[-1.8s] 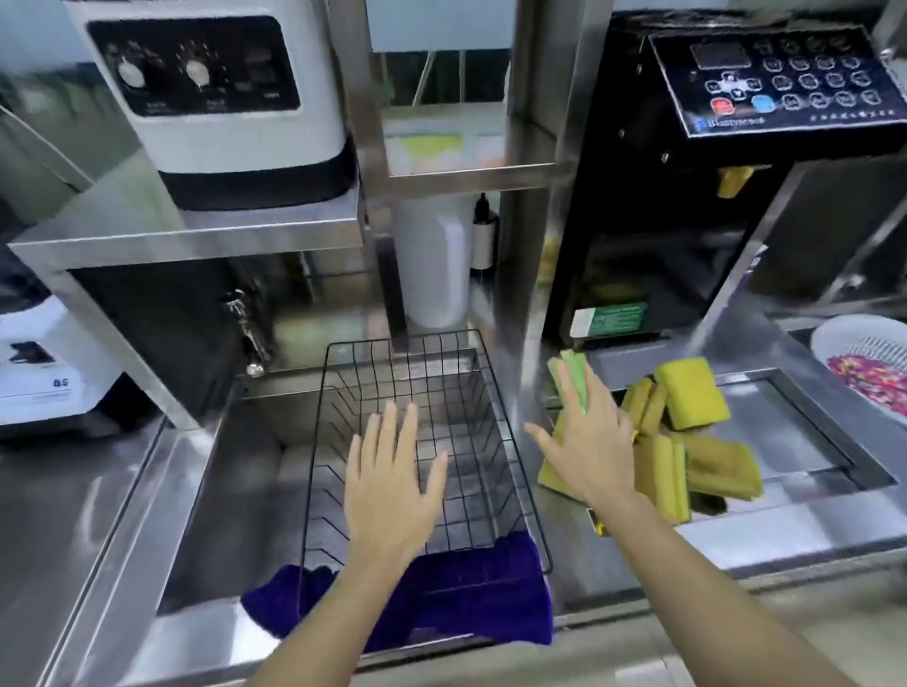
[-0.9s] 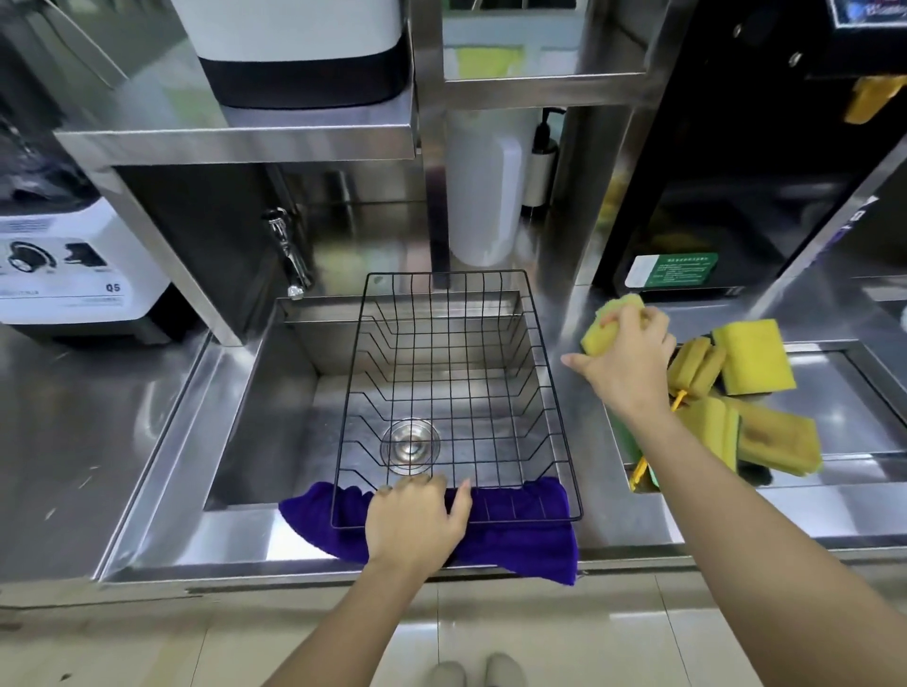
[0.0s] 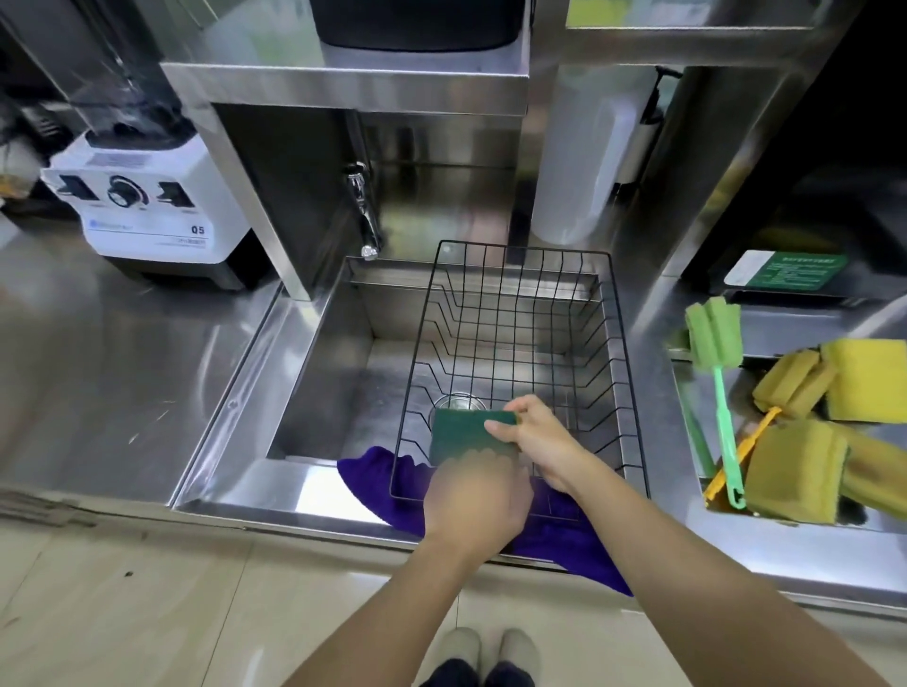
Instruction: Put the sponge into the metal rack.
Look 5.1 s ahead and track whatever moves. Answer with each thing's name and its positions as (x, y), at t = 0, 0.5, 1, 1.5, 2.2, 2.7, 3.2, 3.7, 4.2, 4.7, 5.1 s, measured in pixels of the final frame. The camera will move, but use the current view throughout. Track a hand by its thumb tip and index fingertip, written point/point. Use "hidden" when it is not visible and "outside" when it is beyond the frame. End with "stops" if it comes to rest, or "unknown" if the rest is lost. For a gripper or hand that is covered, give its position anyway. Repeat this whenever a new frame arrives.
yellow and green sponge: (795, 470) (795, 470) (795, 470) (797, 462) (596, 304) (493, 363) (488, 366) (478, 389) stops
yellow and green sponge: (874, 473) (874, 473) (874, 473) (874, 473) (874, 473) (874, 473) (874, 473) (874, 473) (874, 473) (874, 473) (851, 464)
left hand: (518, 468)/(496, 490) (521, 471)/(501, 483) (644, 510)/(603, 507) (651, 501)/(604, 494) (529, 458)/(495, 471) (514, 457)/(485, 470) (510, 455)/(484, 472) (505, 455)/(483, 475) (590, 497)/(547, 496) (666, 505)/(611, 485) (667, 504)/(615, 488)
right hand: (487, 427)/(500, 416) (492, 425)/(500, 413) (696, 377)/(713, 359) (787, 460)/(843, 490) (554, 326)/(612, 335) (480, 412)/(527, 371) (483, 397)/(507, 343) (484, 410)/(487, 360) (566, 364)/(573, 338) (855, 452)/(906, 453) (862, 457)/outside

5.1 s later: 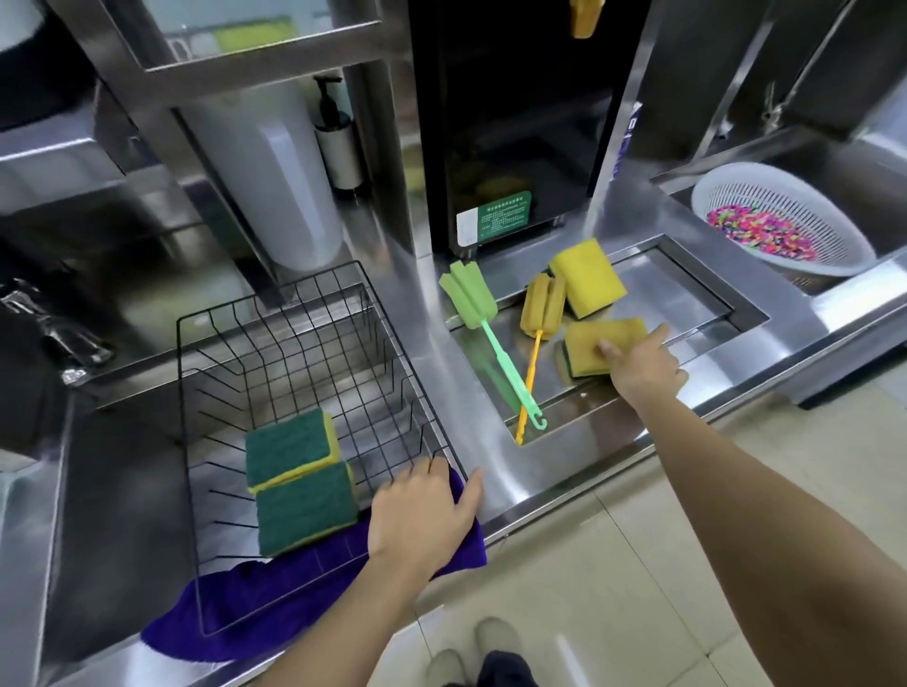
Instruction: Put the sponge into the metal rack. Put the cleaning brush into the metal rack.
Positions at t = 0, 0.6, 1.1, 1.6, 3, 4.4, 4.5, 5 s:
yellow and green sponge: (605, 346) (540, 307) (370, 305) (284, 356) (280, 400) stops
yellow and dark green sponge: (588, 278) (588, 278) (588, 278) (588, 278) (588, 278) (581, 269) (583, 270) (531, 183)
left hand: (479, 466)/(443, 473) (478, 468)/(446, 473) (377, 486)/(344, 511) (322, 501)/(303, 522) (320, 506)/(302, 533) (478, 469)/(445, 491) (478, 467)/(445, 490) (479, 461)/(447, 476)
right hand: (602, 340)/(659, 332) (538, 285)/(575, 284) (394, 341)/(383, 285) (304, 374)/(318, 329) (298, 387)/(319, 370) (565, 298)/(611, 272) (563, 301)/(615, 277) (494, 213)/(548, 190)

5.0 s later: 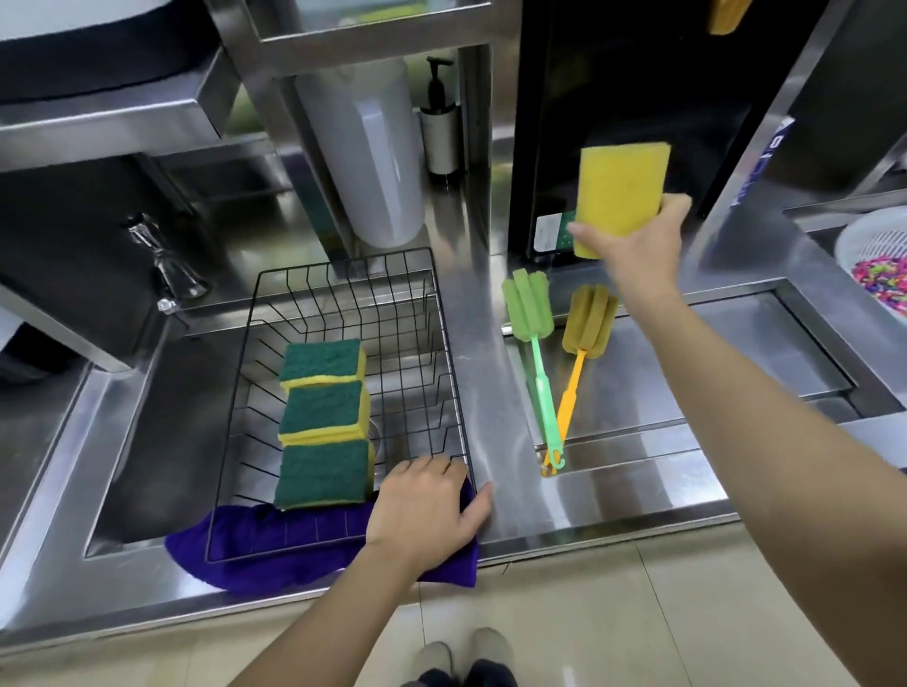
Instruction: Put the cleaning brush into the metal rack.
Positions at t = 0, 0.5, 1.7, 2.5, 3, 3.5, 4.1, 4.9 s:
yellow and dark green sponge: (621, 195) (458, 255) (326, 306) (315, 322) stops
left hand: (491, 480)/(459, 485) (486, 482)/(452, 493) (394, 459)/(372, 484) (389, 458)/(373, 481) (384, 459)/(373, 484) (380, 457)/(370, 484) (379, 460)/(369, 486) (456, 478)/(426, 475)
right hand: (570, 222)/(640, 206) (440, 286)/(477, 264) (339, 311)/(355, 304) (330, 332)/(347, 316) (320, 352)/(366, 373) (336, 419)/(350, 412) (329, 388)/(347, 406) (526, 340)/(546, 333)

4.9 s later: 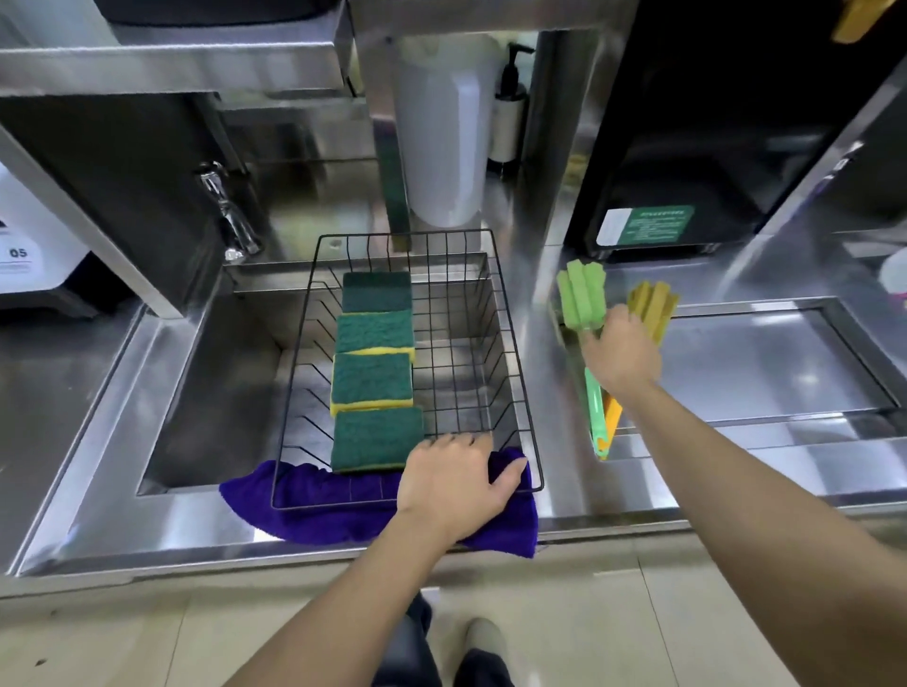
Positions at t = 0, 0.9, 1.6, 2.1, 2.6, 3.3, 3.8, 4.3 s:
green cleaning brush: (588, 340) (534, 255) (438, 363) stops
yellow cleaning brush with orange handle: (646, 329) (646, 329) (646, 329) (646, 329) (652, 353) (651, 257) (485, 308) (470, 341)
left hand: (525, 454)/(488, 450) (488, 459)/(448, 464) (478, 464)/(445, 478) (545, 459)/(503, 447) (558, 462)/(512, 461) (555, 458)/(514, 457) (550, 455)/(509, 457) (543, 456)/(509, 459)
right hand: (593, 330)/(610, 326) (507, 290)/(523, 306) (425, 395)/(444, 407) (475, 331)/(481, 343) (631, 363)/(666, 358) (614, 292)/(617, 301) (474, 340)/(480, 337) (476, 377)/(472, 389)

